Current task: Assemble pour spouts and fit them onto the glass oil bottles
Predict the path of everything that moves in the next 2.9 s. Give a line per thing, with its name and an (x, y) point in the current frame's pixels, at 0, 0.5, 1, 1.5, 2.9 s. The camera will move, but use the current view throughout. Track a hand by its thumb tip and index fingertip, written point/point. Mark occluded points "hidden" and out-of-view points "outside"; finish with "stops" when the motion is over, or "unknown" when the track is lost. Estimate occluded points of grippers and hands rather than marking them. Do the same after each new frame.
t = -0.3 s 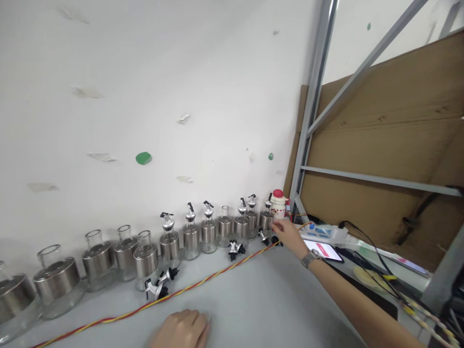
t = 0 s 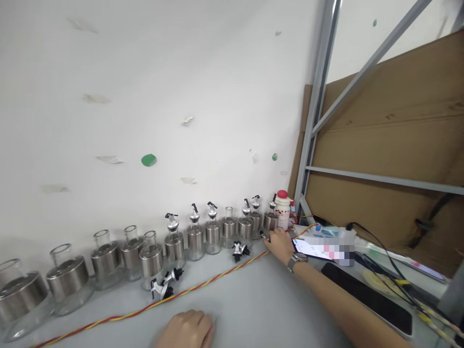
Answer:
black and silver pour spout: (265, 235) (247, 207) (230, 204) (230, 205) (229, 207)
right hand: (264, 237)/(267, 240) (246, 210)/(244, 206) (230, 201)/(229, 195) (227, 214)/(224, 204) unknown

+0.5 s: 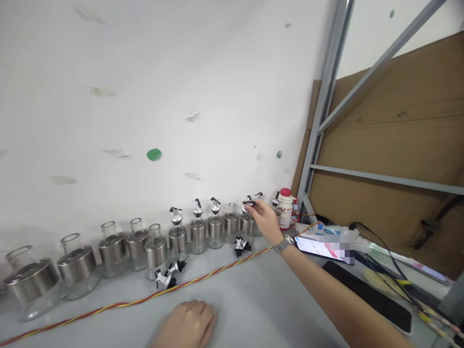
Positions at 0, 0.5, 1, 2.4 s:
black and silver pour spout: (250, 204) (233, 200) (233, 202) (231, 204)
right hand: (249, 207)/(247, 203) (233, 198)/(232, 192) (229, 210)/(227, 200) unknown

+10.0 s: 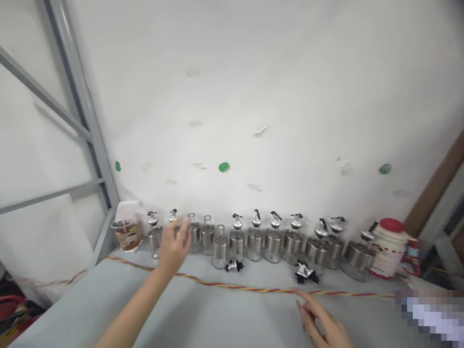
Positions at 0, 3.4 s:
black and silver pour spout: (234, 265) (221, 223)
left hand: (193, 236)/(195, 225) (225, 233)/(227, 226)
right hand: (302, 310)/(294, 291) (300, 316)/(287, 305)

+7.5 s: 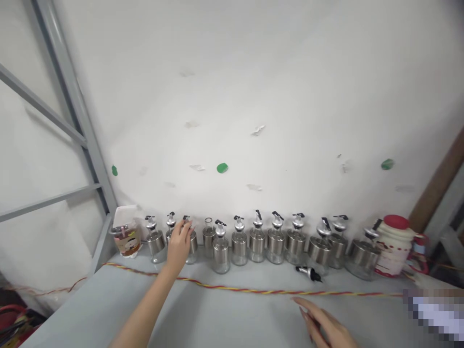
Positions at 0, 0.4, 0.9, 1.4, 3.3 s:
black and silver pour spout: (309, 274) (309, 274) (316, 274) (300, 253) (208, 217)
left hand: (192, 230)/(194, 221) (275, 261)/(275, 250) (328, 280)/(318, 274) (307, 264)/(305, 254) (214, 226)/(215, 216)

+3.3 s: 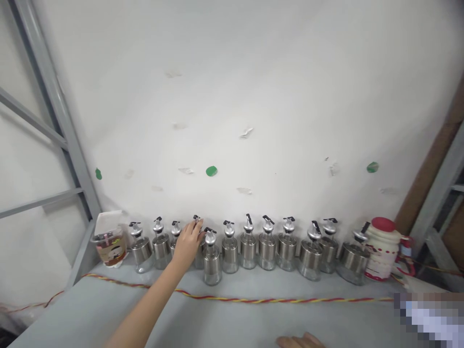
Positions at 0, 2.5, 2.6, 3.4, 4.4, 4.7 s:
black and silver pour spout: (136, 229) (136, 229) (136, 229) (142, 249) outside (230, 347)
glass oil bottle with steel sleeve: (141, 252) (141, 252) (141, 252) (133, 262) (194, 327) (180, 322)
left hand: (203, 232)/(204, 221) (196, 269)/(193, 269) (169, 269)/(169, 260) (143, 262)/(131, 248) (180, 322)/(203, 309) (162, 323)/(186, 316)

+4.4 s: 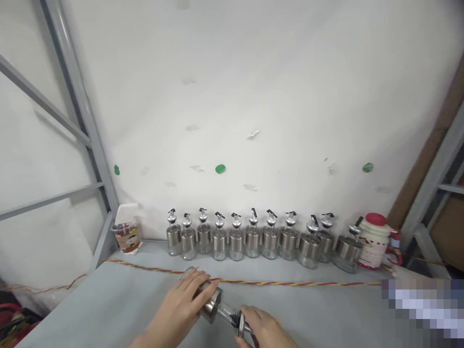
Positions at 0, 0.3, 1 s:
black and silver pour spout: (239, 322) (239, 315) (241, 299)
glass oil bottle with steel sleeve: (208, 301) (196, 295) (156, 237)
left hand: (198, 294)/(217, 284) (183, 294)/(203, 288) (162, 236)/(150, 231)

